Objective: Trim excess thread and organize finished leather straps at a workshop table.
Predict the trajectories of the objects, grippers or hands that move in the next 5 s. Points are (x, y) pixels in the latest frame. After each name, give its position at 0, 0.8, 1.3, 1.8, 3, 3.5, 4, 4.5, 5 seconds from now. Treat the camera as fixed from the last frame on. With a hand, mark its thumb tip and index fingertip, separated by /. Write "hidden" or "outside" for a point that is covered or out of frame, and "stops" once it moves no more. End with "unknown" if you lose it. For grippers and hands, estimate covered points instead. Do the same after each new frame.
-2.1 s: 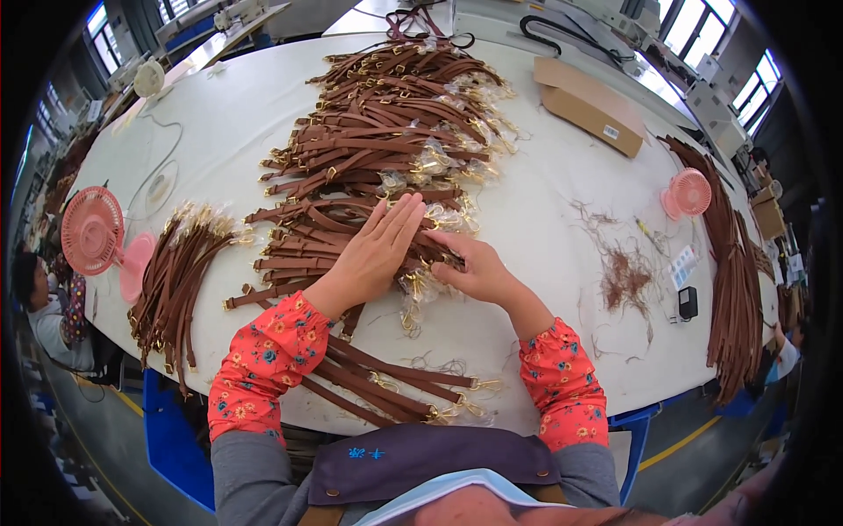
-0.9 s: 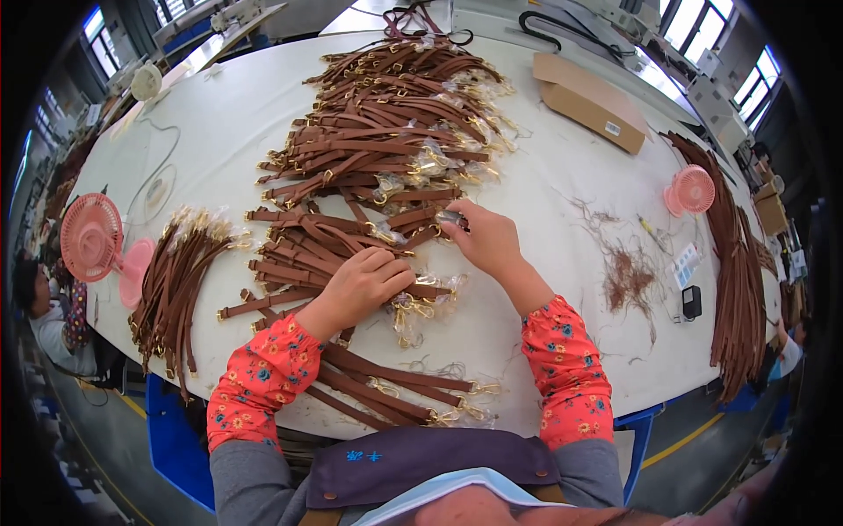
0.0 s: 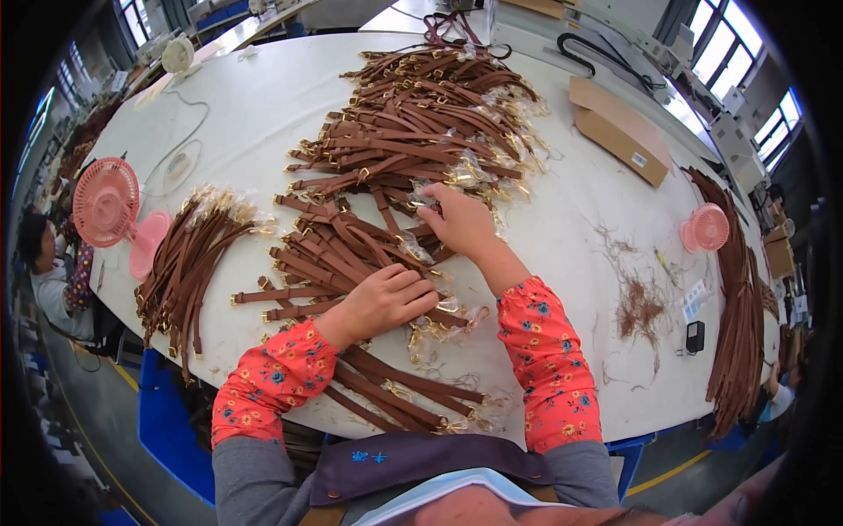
black thread snips: (428, 203) (482, 241) (507, 239) (450, 244) (475, 254) (472, 279) (465, 262) (458, 257) hidden
large bundle of brown leather straps: (356, 270) (358, 266) (354, 285) (352, 282) (352, 284) (349, 284) (350, 283) (349, 283) (335, 290)
left hand: (416, 306)/(432, 297) (400, 287)/(440, 245) (397, 319)/(419, 311) (383, 313)/(411, 297) (392, 312)/(425, 280) (396, 308)/(434, 276) (397, 304)/(434, 269) (391, 302)/(433, 268) (367, 312)/(396, 299)
right hand: (424, 211)/(427, 196) (479, 246)/(478, 216) (505, 243)/(504, 227) (457, 248)/(448, 226) (465, 265)/(472, 245) (475, 284)/(466, 269) (462, 273)/(473, 262) (466, 267)/(463, 262) (482, 261)/(484, 255)

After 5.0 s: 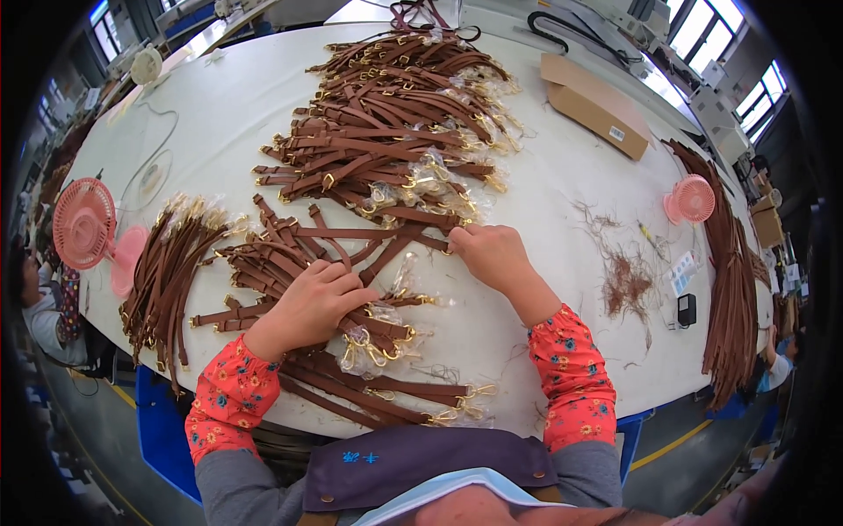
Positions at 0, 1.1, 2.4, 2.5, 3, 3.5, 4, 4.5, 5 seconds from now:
left hand: (345, 309)/(372, 293) (346, 317)/(367, 307) (351, 304)/(386, 268) (351, 305)/(386, 264) (358, 298)/(383, 256) (360, 304)/(397, 272) (364, 303)/(399, 273) (362, 296)/(383, 250) (365, 299)/(391, 264)
right hand: (459, 247)/(460, 241) (374, 290)/(392, 288) (424, 183)/(421, 176) (425, 180)/(424, 174) (416, 232)/(417, 214) (414, 221)/(410, 215) (406, 226)/(412, 221) (405, 220)/(406, 209) (405, 233)/(397, 225)

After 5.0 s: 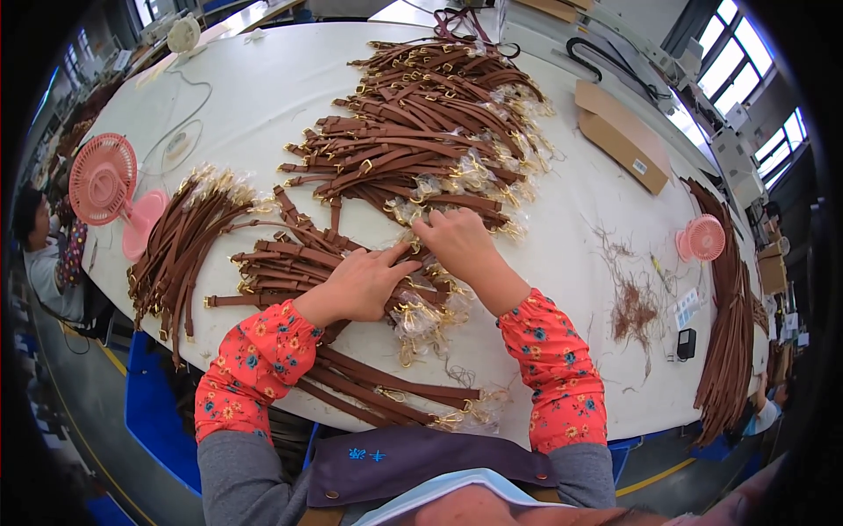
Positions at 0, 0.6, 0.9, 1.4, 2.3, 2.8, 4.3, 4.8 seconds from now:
black thread snips: hidden hidden hidden hidden (488, 252) (453, 225) hidden (454, 241)
large bundle of brown leather straps: (337, 272) (338, 271) (336, 270) (336, 271) (345, 288) (348, 289) (342, 291) (341, 294)
left hand: (384, 295)/(415, 264) (384, 293)/(416, 258) (387, 296)/(418, 263) (391, 297)/(420, 265) (384, 321)/(429, 284) (382, 320)/(423, 292) (386, 322)/(428, 309) (388, 320)/(429, 298)
right hand: (432, 235)/(426, 226) (431, 234)/(427, 225) (439, 241)/(437, 232) (437, 238)/(431, 235) (476, 256)/(479, 238) (442, 229)/(456, 210) (455, 250)/(459, 243) (451, 251)/(457, 233)

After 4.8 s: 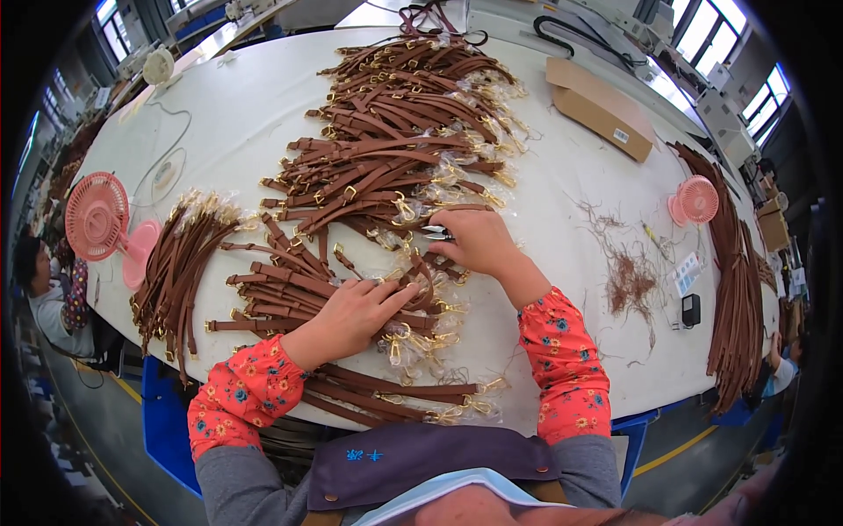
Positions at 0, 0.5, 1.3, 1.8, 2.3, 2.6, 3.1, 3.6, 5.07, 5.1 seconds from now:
black thread snips: (436, 233) (452, 188) (473, 276) (537, 289) (543, 311) (542, 310) (530, 281) (517, 253) (501, 337) (491, 344)
large bundle of brown leather straps: (331, 297) (320, 283) (332, 286) (343, 285) (267, 156) (179, 146) (334, 275) (385, 267) (395, 274) (396, 274)
left hand: (380, 319)/(416, 291) (360, 309)/(399, 294) (380, 308)/(418, 260) (378, 299)/(402, 273) (277, 163)/(264, 95) (207, 145)/(206, 100) (332, 286)/(371, 257) (442, 290)/(477, 248) (386, 314)/(412, 259) (382, 322)/(408, 261)
right hand: (434, 243)/(438, 224) (454, 193)/(448, 175) (457, 291)/(457, 281) (518, 287)/(518, 274) (525, 311)/(523, 300) (524, 310)/(523, 300) (433, 276)/(432, 260) (511, 258)/(502, 242) (492, 317)/(490, 287) (482, 328)/(480, 298)

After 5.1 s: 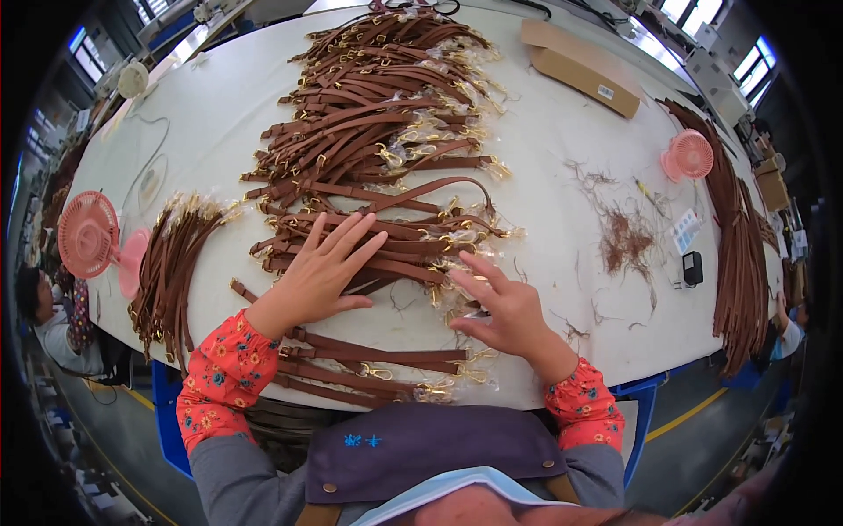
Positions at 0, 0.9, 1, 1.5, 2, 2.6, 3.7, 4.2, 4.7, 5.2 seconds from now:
black thread snips: (474, 313) (492, 191) (502, 205) (530, 287) (546, 262) stops
large bundle of brown leather straps: (373, 250) (356, 224) stops
small bundle of brown leather straps: (358, 367) (358, 367) (358, 367) (368, 345) (381, 325) (368, 330) (352, 316) (457, 209) (337, 256) (343, 228)
left hand: (367, 300)/(386, 235) (349, 328)/(362, 258) (331, 397)/(357, 309) (341, 351)/(348, 318) (355, 337)/(368, 294) (314, 326)/(335, 312) (332, 303)/(344, 290) (337, 298)/(342, 279) (276, 211)/(331, 163) (332, 189)/(320, 143)
right hand: (468, 297)/(461, 266) (477, 195)/(480, 174) (491, 200)/(494, 176) (525, 292)/(523, 267) (478, 351)/(478, 295) (462, 344)/(457, 312) (348, 336)/(352, 289) (422, 227)/(422, 176) (340, 289)/(325, 251) (322, 251)/(328, 176)

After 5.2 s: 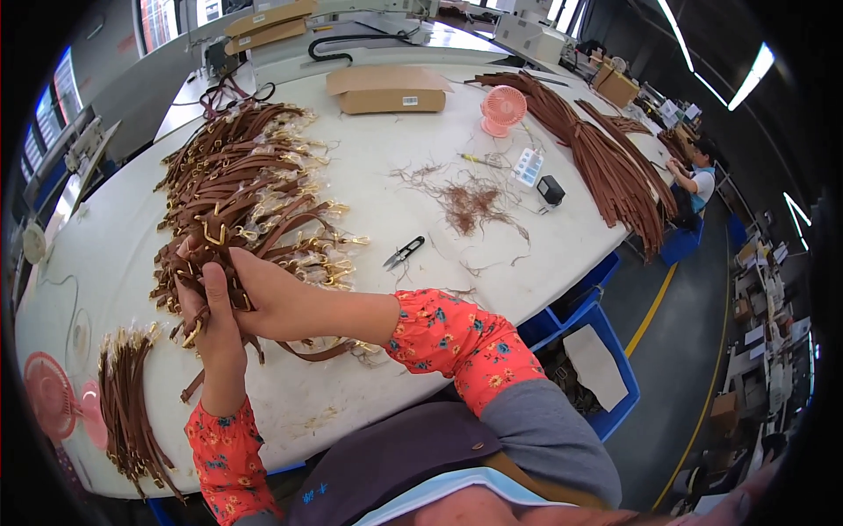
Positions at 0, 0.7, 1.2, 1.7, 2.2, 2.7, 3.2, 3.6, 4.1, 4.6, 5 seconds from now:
small bundle of brown leather straps: (221, 279) (366, 168) (497, 95) (501, 96) (500, 100) (500, 96) (451, 93) (335, 137) (281, 168) (288, 162) (272, 181)
left hand: (209, 260)/(194, 236) (243, 310)/(223, 262) (275, 341)/(271, 323) (281, 345)/(282, 337) (281, 343)/(282, 336) (286, 345)/(287, 336) (285, 344)/(285, 335) (263, 290)/(250, 262) (298, 306)/(286, 293) (334, 355)/(335, 351) (320, 263)/(320, 259)
right hand: (220, 310)/(205, 255) (349, 149)/(332, 153) (484, 69)/(481, 79) (508, 60)/(499, 72) (495, 66)/(491, 78) (499, 64)/(492, 75) (448, 50)/(445, 55) (318, 93)/(309, 106) (229, 140)/(229, 150) (269, 114)/(264, 125) (254, 120)/(252, 137)

